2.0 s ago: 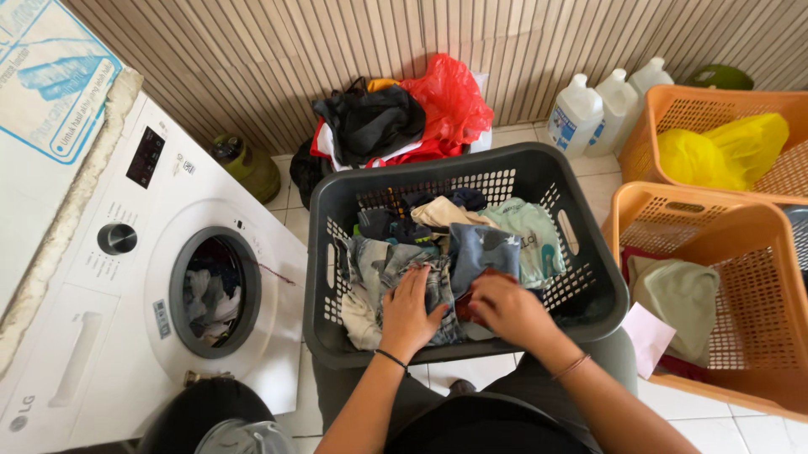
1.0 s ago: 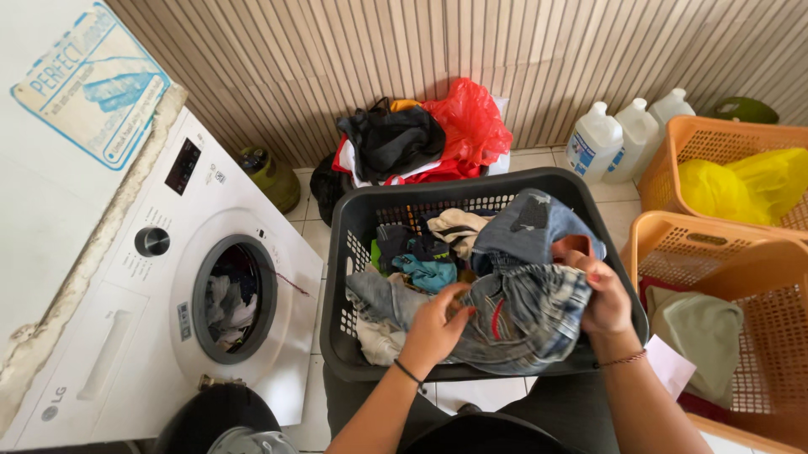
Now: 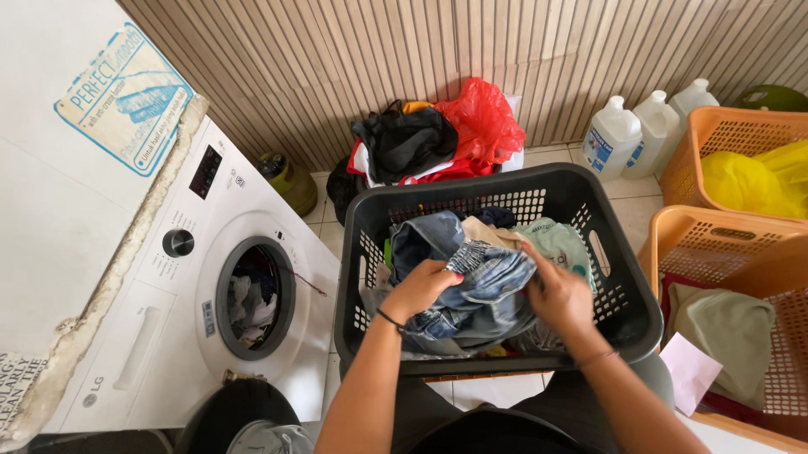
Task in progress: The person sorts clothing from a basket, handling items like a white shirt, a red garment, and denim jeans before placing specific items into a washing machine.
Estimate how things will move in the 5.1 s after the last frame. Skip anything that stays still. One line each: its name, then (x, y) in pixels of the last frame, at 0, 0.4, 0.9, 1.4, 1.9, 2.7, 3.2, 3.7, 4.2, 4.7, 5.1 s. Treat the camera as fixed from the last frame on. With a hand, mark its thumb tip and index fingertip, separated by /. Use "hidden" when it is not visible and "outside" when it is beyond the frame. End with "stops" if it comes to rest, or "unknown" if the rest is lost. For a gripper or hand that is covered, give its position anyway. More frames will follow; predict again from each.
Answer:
blue denim jeans: (465, 288) (464, 277) (466, 287) (497, 283) (474, 285) (479, 281) (475, 283) (487, 281) (493, 267) (498, 276) (490, 271)
left hand: (459, 276)/(457, 288) (450, 239)/(457, 237) (466, 311)/(394, 284) (415, 261)/(404, 250) (466, 275)/(459, 248) (441, 271)/(451, 275) (434, 261)/(433, 268) (491, 327)/(492, 324) (493, 307)/(478, 288) (476, 320)/(466, 319) (459, 318)/(455, 311)
right hand: (527, 281)/(528, 241) (487, 317)/(532, 263) (532, 268)/(523, 262) (565, 261)/(560, 261) (502, 287)/(499, 243) (519, 269)/(520, 263) (518, 279)/(517, 274) (529, 277)/(531, 275) (521, 279)/(523, 278) (539, 266)/(539, 264) (535, 275)/(537, 266)

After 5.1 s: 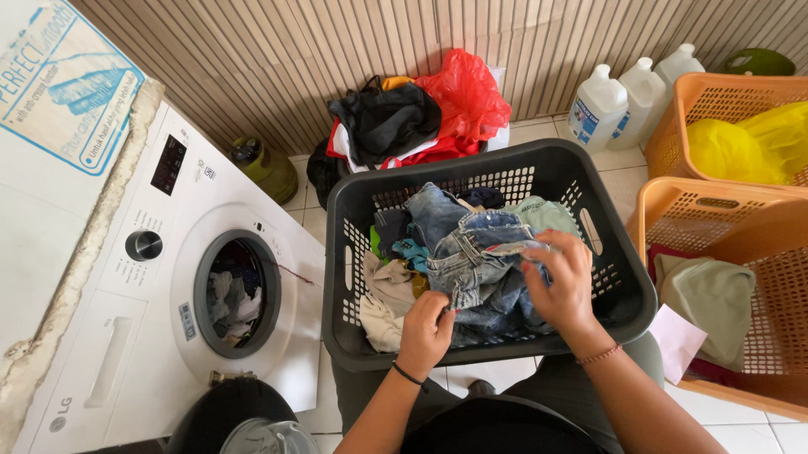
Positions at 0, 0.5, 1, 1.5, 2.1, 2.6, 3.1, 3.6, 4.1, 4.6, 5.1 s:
blue denim jeans: (482, 262) (480, 256) (471, 264) (474, 262) (480, 275) (486, 278) (486, 281) (498, 280) (475, 271) (468, 273) (479, 278)
left hand: (452, 312)/(447, 306) (468, 277)/(447, 264) (433, 255)/(438, 260) (439, 263)/(442, 263) (407, 259)/(426, 246) (416, 260)/(418, 259) (507, 304)/(494, 290) (474, 293)/(459, 296) (492, 303)/(467, 283) (451, 277)/(461, 267) (447, 270)/(460, 259)
right hand: (529, 264)/(531, 255) (470, 308)/(470, 285) (494, 278)/(494, 264) (471, 271)/(472, 266) (525, 286)/(525, 286) (596, 261)/(589, 262) (550, 268)/(545, 266) (563, 267)/(569, 256) (502, 322)/(503, 295) (494, 300)/(492, 293) (502, 307)/(509, 301)

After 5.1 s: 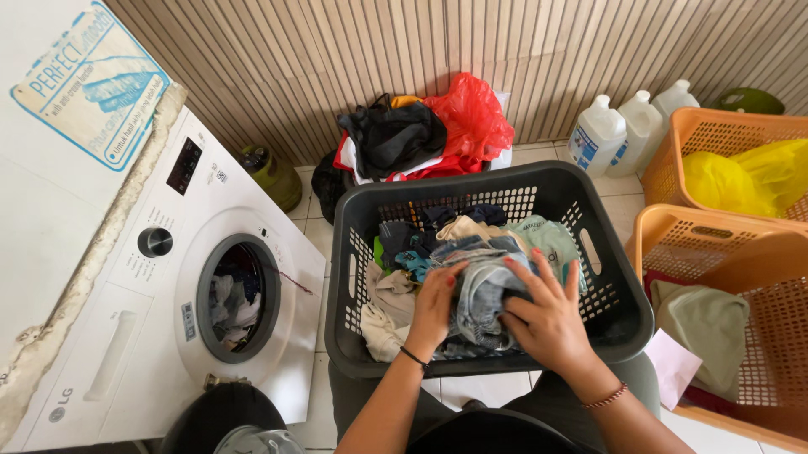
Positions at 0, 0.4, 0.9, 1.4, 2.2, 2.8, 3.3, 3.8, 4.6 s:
blue denim jeans: (482, 288) (501, 293) (477, 278) (480, 285) (486, 285) (502, 288) (469, 281) (473, 284) (501, 295)
left hand: (451, 278)/(464, 268) (445, 279)/(447, 264) (453, 288)/(458, 271) (464, 309)/(474, 297) (477, 306)/(472, 276) (437, 284)/(444, 271) (495, 319)/(490, 298) (452, 306)/(463, 284) (456, 283)/(466, 267)
right hand: (504, 316)/(511, 311) (548, 286)/(562, 280) (484, 316)/(482, 296) (491, 318)/(494, 317) (506, 317)/(505, 311) (585, 286)/(584, 291) (493, 323)/(495, 315) (495, 328)/(487, 305) (550, 305)/(552, 301)

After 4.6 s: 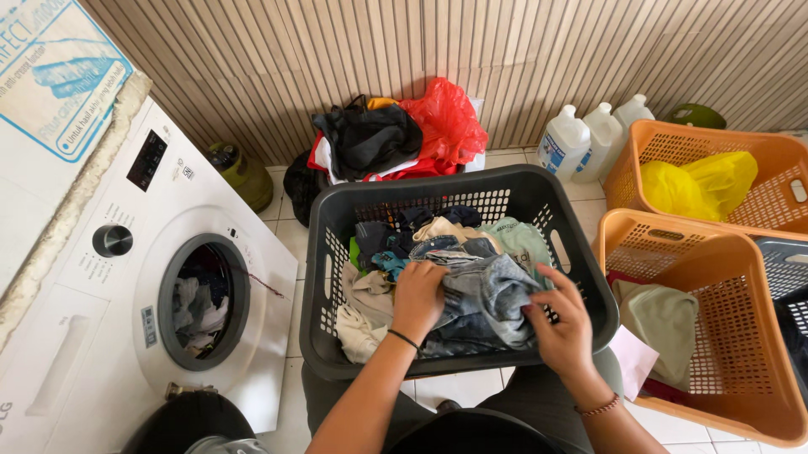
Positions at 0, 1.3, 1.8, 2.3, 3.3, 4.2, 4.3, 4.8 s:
blue denim jeans: (482, 296) (470, 292) (464, 286) (485, 294) (481, 292) (484, 292) stops
left hand: (438, 285)/(448, 269) (472, 329)/(468, 323) (463, 318)/(468, 313) (460, 325)/(472, 282) (504, 292)/(504, 300) (522, 357)/(522, 288) (518, 355)/(523, 290) (526, 346)/(541, 302)
right hand: (529, 306)/(532, 302) (514, 325)/(512, 312) (492, 341)/(502, 333) (534, 328)/(530, 319) (530, 341)/(532, 335) (577, 319)/(566, 323) (585, 316)/(576, 320) (563, 343)/(563, 334)

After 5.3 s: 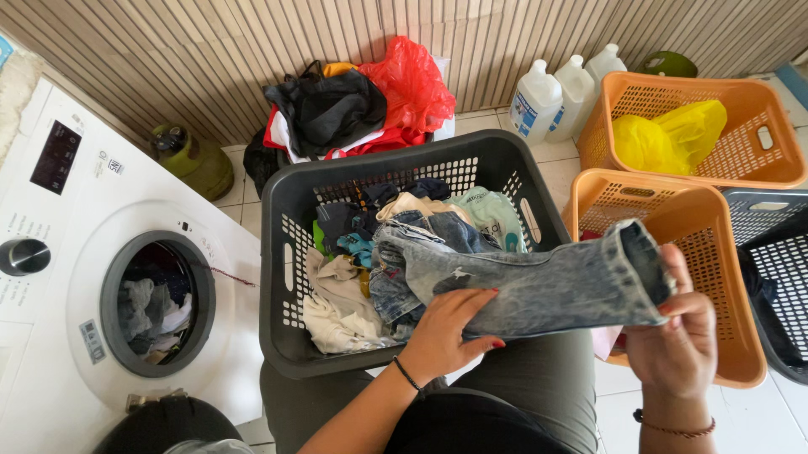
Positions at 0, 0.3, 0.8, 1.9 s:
blue denim jeans: (486, 280) (507, 272) (467, 268) (503, 250)
left hand: (498, 343)/(493, 288) (437, 288)/(434, 254) (426, 282)/(415, 262) (433, 274)/(433, 253)
right hand: (672, 314)/(665, 325) (756, 313)/(752, 293) (477, 299)/(477, 258) (468, 287)/(464, 259)

